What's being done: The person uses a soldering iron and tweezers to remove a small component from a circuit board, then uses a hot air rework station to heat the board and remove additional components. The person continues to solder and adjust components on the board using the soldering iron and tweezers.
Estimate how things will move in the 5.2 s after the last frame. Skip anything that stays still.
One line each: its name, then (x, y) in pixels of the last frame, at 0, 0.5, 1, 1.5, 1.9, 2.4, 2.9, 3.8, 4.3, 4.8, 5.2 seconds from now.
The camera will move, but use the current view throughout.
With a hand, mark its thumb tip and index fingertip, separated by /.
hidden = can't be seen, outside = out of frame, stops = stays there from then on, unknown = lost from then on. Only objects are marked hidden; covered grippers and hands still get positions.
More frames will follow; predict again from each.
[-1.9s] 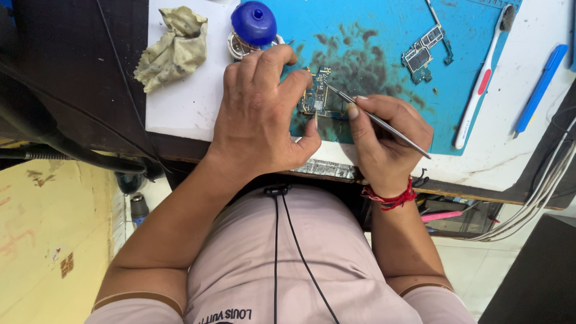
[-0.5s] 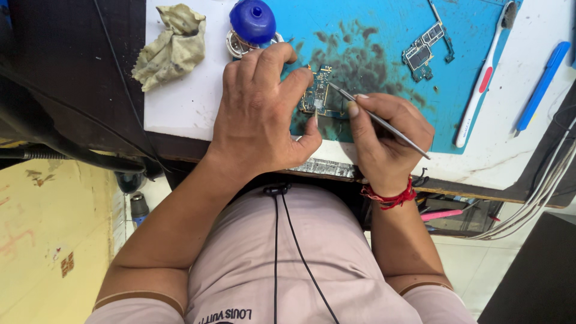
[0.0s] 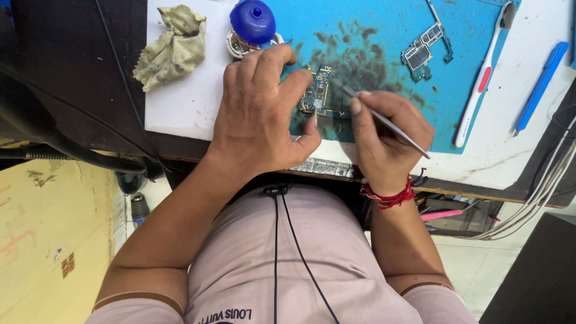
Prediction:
metal tweezers: (382, 119) (385, 115) (392, 111) (382, 117) (378, 123) (373, 124) (373, 124) (387, 119) (389, 117) (392, 115) (368, 125)
L-shaped circuit board with gold trim: (316, 92) (319, 91) (316, 89) (312, 87) (312, 86) (311, 86) (311, 86) (319, 87) (327, 81) stops
round metal flux tin: hidden hidden hidden hidden hidden hidden hidden hidden outside outside (296, 78)
left hand: (310, 121)/(305, 80) (312, 118)/(304, 78) (314, 118)/(308, 72) (309, 111)/(302, 67) (309, 111)/(302, 71) (308, 112)/(303, 72) (308, 111)/(303, 72) (317, 111)/(316, 59) outside outside (308, 100)/(282, 50)
right hand: (359, 102)/(367, 97) (362, 99)/(371, 94) (370, 98)/(383, 89) (362, 106)/(373, 96) (352, 110)/(364, 103) (348, 110)/(358, 104) (347, 111)/(357, 104) (369, 106)/(377, 99) (373, 105)/(382, 97) (373, 107)/(386, 97) (351, 119)/(362, 111)

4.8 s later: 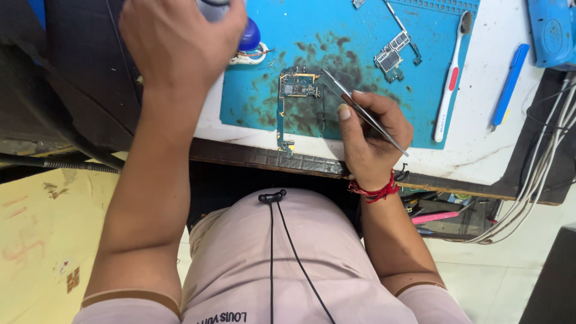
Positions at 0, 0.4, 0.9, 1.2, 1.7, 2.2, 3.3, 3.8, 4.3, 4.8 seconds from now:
metal tweezers: (364, 113) (342, 123) (328, 119) (327, 117) (328, 118) (341, 115) (330, 116) (361, 108) (351, 124) (344, 127)
round metal flux tin: (214, 7) (274, 84) (277, 92) (277, 93) (278, 94) (277, 88) (281, 92) (240, 41) stops
crumpled beige rag: (163, 56) (163, 56) (163, 56) (163, 56) (163, 56) (163, 56) (163, 56) (149, 47) stops
left hand: outside/(207, 2) (287, 104)/(258, 60) (291, 111)/(263, 64) (291, 112)/(263, 65) (293, 112)/(263, 66) (289, 107)/(261, 58) (295, 112)/(266, 65) (257, 70)/(215, 16) (281, 110)/(276, 95) (280, 111)/(277, 98)
right hand: (347, 107)/(357, 98) (327, 118)/(335, 110) (310, 115)/(316, 106) (309, 115)/(316, 104) (309, 117)/(318, 105) (325, 116)/(334, 103) (313, 114)/(320, 103) (346, 109)/(354, 95) (341, 119)/(344, 109) (335, 122)/(337, 114)

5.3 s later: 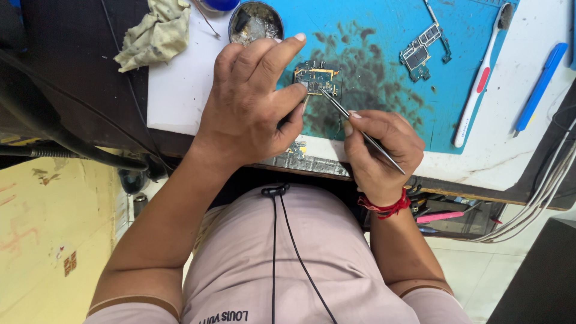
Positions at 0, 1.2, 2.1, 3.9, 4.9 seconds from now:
metal tweezers: (362, 131) (362, 131) (364, 132) (451, 104) (339, 196)
black soldering iron: hidden hidden hidden (256, 39) (546, 189)
left hand: (297, 107)/(293, 93) (297, 108)/(293, 93) (297, 108)/(293, 93) (280, 268)/(262, 268) (338, 216)/(333, 193)
right hand: (350, 125)/(353, 116) (350, 123)/(355, 116) (352, 124)/(354, 117) outside (491, 147)/(521, 167)

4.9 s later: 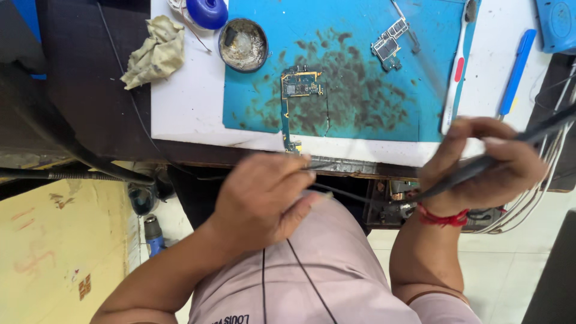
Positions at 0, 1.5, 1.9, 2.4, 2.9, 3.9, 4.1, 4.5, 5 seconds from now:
metal tweezers: (301, 167) (236, 89) (229, 77) (241, 82) (237, 85) (241, 88) stops
L-shaped circuit board with gold trim: (301, 85) (290, 79) stops
black soldering iron: (504, 155) (358, 127) (375, 119) (359, 135) (357, 138) (345, 150) stops
left hand: (317, 199)/(310, 177) (270, 90)/(264, 87) (263, 82)/(257, 80) (269, 86)/(262, 84) stops
right hand: (451, 123)/(479, 137) (346, 113)/(357, 103) (379, 115)/(375, 104) (332, 118)/(342, 114) (328, 118)/(338, 114) (319, 124)/(331, 121) stops

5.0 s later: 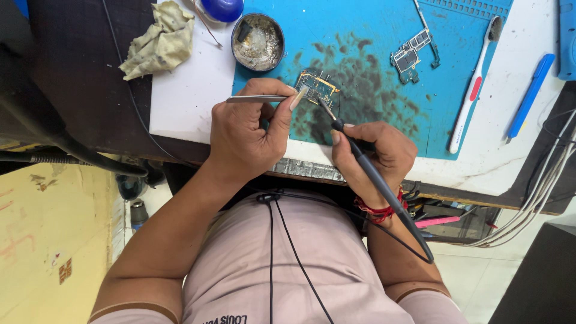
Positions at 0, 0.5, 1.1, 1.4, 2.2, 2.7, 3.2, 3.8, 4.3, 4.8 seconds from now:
metal tweezers: (269, 99) (268, 99) (268, 100) (268, 100) (268, 98) (261, 95) (237, 89) (240, 103) (245, 103) (258, 102)
L-shaped circuit board with gold trim: (317, 88) (317, 88) (317, 88) (317, 88) (317, 88) (317, 88) (316, 86) (310, 84) (313, 90) (322, 99)
round metal flux tin: (257, 42) (257, 42) (257, 42) (257, 42) (257, 42) (257, 42) (257, 42) (255, 35) (260, 23) (274, 2)
black soldering iron: (365, 163) (366, 163) (367, 162) (369, 159) (370, 156) (360, 130) (351, 125) (338, 116) (338, 115) (366, 126)
left hand: (294, 96)/(287, 94) (294, 97)/(286, 95) (293, 97)/(286, 94) (294, 97)/(286, 94) (293, 96)/(286, 94) (288, 95)/(281, 91) (272, 89)/(261, 78) (275, 101)/(262, 89) (278, 99)/(266, 90) (285, 98)/(279, 94)
right hand: (338, 132)/(351, 131) (339, 132)/(351, 131) (340, 130)/(351, 129) (341, 130)/(351, 129) (342, 128)/(352, 127) (338, 115)/(350, 84) (317, 113)/(345, 79) (319, 113)/(329, 74) (312, 113)/(330, 72) (343, 115)/(379, 80)

